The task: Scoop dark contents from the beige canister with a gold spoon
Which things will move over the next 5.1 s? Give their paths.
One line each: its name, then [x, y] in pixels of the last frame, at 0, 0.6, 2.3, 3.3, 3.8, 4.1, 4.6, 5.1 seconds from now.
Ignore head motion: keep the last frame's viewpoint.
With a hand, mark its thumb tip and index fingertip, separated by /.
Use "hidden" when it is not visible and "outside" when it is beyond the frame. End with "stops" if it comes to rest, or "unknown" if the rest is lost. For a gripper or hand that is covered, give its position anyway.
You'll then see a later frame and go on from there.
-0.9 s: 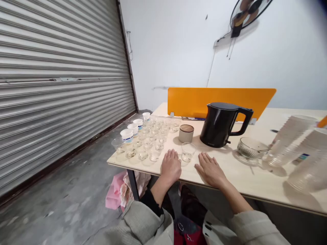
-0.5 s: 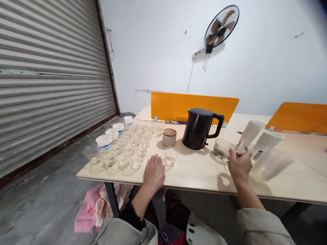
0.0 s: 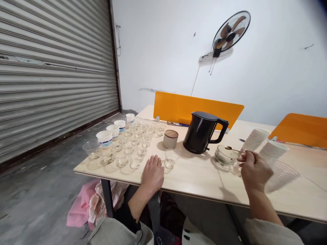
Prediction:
gold spoon: [236, 150] [180, 153] [232, 157] stops
left hand: [161, 167]/[159, 158] [170, 167]/[161, 149] [162, 164]/[161, 151] [159, 167]/[159, 158] stops
right hand: [249, 150]/[243, 151] [185, 150]/[183, 153] [240, 150]/[235, 154] [177, 173]/[180, 162] stops

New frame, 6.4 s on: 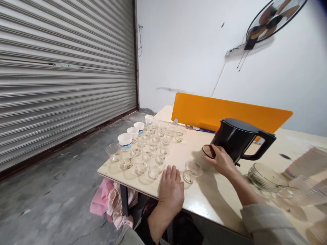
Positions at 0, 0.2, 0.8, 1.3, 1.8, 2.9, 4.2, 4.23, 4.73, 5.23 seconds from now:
beige canister: [207, 157] [215, 170] [223, 173] stops
round wooden lid: [208, 151] [218, 162] [226, 166] stops
clear plastic cup: [192, 172] [192, 172] [192, 172] [189, 151] [180, 142] stops
clear plastic cup: hidden hidden hidden hidden hidden hidden outside outside outside [311, 200]
right hand: [203, 155]/[209, 145] [212, 165]/[218, 153] [194, 177]/[205, 157] [186, 152]/[193, 143] [178, 140]/[185, 135] [176, 141]/[183, 134] outside outside outside outside

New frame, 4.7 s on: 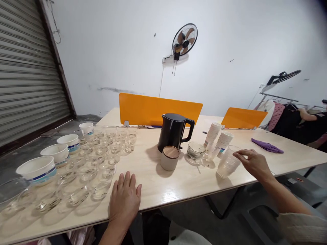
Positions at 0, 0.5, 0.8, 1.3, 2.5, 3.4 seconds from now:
beige canister: [170, 160] [170, 160] [170, 160] [170, 160] [169, 174] [172, 174]
round wooden lid: [171, 152] [171, 152] [171, 152] [171, 152] [170, 167] [192, 163]
clear plastic cup: [231, 156] [206, 153] [151, 162] [143, 164] stops
left hand: [136, 184]/[134, 175] [136, 183]/[132, 173] [134, 183]/[132, 173] [135, 183]/[132, 173] [179, 184]/[165, 160] [179, 185]/[167, 163]
right hand: [232, 152]/[233, 155] [217, 156]/[214, 154] [151, 164]/[149, 170] [146, 166]/[143, 162] [165, 171]/[169, 156] [188, 158]/[187, 154]

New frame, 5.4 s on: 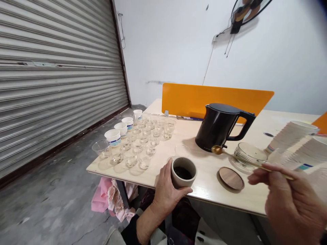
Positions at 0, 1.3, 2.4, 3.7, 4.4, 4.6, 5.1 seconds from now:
gold spoon: hidden [194, 170] [193, 153] [198, 150] [259, 157] [261, 161] [261, 160]
round wooden lid: [231, 179] [231, 179] [231, 179] [231, 179] [231, 179] [231, 179] [222, 176]

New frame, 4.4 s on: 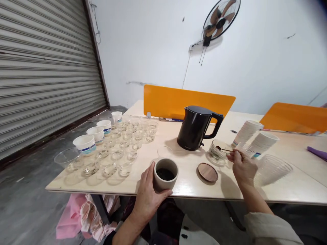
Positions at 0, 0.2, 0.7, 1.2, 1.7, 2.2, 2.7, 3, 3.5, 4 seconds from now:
beige canister: [166, 176] [165, 176] [168, 175] [166, 177] [166, 177] [182, 139] [164, 139] stops
round wooden lid: [207, 172] [207, 172] [199, 171] [157, 177] [159, 176] [184, 131] [164, 132] stops
clear plastic cup: [163, 152] [163, 152] [163, 152] [163, 152] [163, 152] [163, 152] [163, 152] [160, 157] [162, 156] [165, 159]
left hand: [166, 187]/[155, 161] [166, 188]/[154, 161] [171, 191]/[157, 163] [176, 191]/[162, 163] [174, 191]/[161, 163] [177, 200]/[167, 167] [162, 182]/[158, 162] [158, 171]/[154, 155] [162, 167]/[158, 150] [161, 172]/[160, 156]
right hand: [235, 149]/[231, 150] [232, 153]/[233, 151] [196, 171]/[200, 160] [161, 180]/[162, 159] [164, 182]/[161, 157] [180, 136]/[183, 122] [161, 138]/[160, 127] [162, 138]/[162, 125] [174, 155]/[170, 153] [177, 160]/[172, 155]

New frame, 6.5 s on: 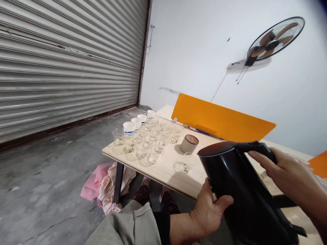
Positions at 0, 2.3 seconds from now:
black electric kettle: [243, 194] [222, 149]
left hand: [238, 198]/[225, 176] [180, 169]/[180, 159]
right hand: [250, 152]/[258, 159] [254, 148]/[257, 149]

